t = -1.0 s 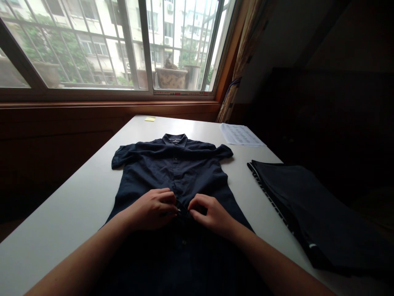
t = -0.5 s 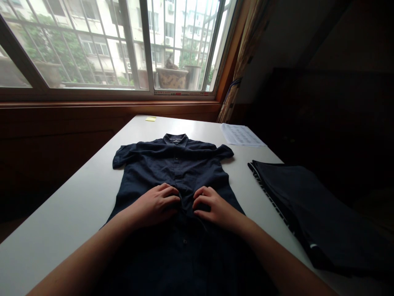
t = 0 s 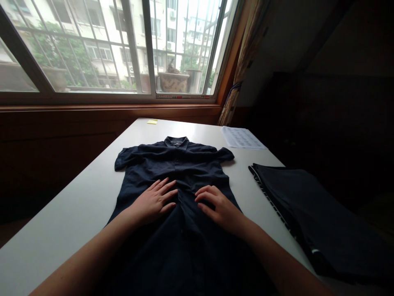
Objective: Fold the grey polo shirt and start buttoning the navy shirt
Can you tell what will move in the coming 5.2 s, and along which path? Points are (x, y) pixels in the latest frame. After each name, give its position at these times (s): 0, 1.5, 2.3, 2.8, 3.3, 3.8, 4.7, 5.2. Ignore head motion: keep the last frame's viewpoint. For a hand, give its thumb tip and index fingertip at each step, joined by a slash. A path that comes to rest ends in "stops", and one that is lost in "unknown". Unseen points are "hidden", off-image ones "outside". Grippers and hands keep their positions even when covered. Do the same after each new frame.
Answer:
left hand: (175, 205)/(179, 191) (176, 214)/(179, 212) (178, 211)/(176, 215) (179, 210)/(187, 205) (179, 210)/(183, 209) (179, 211)/(182, 212) (181, 213)/(190, 207) (181, 213)/(189, 209)
right hand: (201, 207)/(197, 205) (195, 206)/(198, 204) (199, 203)/(199, 207) (195, 212)/(197, 213) (194, 213)/(194, 214) (195, 213)/(196, 215) (194, 214)/(194, 216) (195, 211)/(196, 213)

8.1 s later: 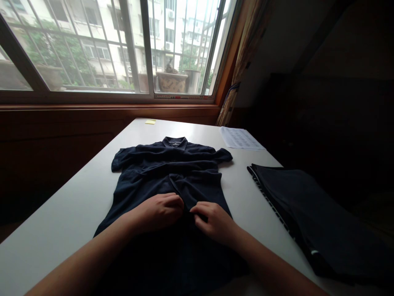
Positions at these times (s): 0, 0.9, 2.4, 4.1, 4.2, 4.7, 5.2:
left hand: (180, 215)/(180, 219) (179, 211)/(181, 210) (180, 214)/(183, 213) (182, 215)/(178, 220) (182, 215)/(178, 219) stops
right hand: (196, 217)/(189, 216) (192, 210)/(189, 214) (190, 213)/(184, 211) (185, 216)/(183, 215) stops

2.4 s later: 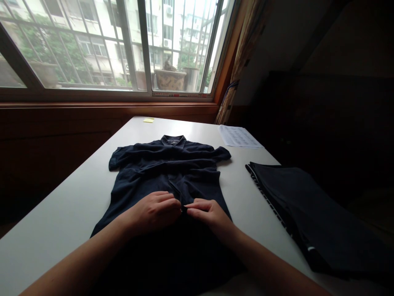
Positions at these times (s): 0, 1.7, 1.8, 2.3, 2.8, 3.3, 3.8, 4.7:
left hand: (178, 213)/(181, 211) (180, 213)/(177, 218) (180, 213)/(176, 218) (177, 213)/(173, 216) (178, 213)/(173, 218) (178, 214)/(173, 218) (177, 215)/(172, 220) (175, 216)/(170, 221)
right hand: (188, 212)/(183, 210) (183, 215)/(181, 214) (183, 215)/(181, 214) (185, 214)/(181, 212) (185, 216)/(181, 212) (187, 217)/(182, 216) (186, 219)/(183, 221) (184, 221)/(182, 218)

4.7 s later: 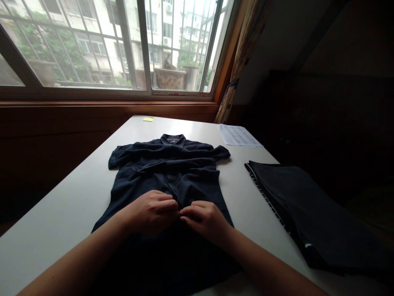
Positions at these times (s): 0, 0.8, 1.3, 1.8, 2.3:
left hand: (175, 214)/(170, 219) (171, 215)/(176, 216) (173, 206)/(171, 208) (170, 203)/(170, 204) (167, 218)/(176, 202)
right hand: (183, 219)/(181, 216) (187, 211)/(185, 212) (185, 234)/(190, 232) (191, 218)/(187, 225) (200, 198)/(197, 190)

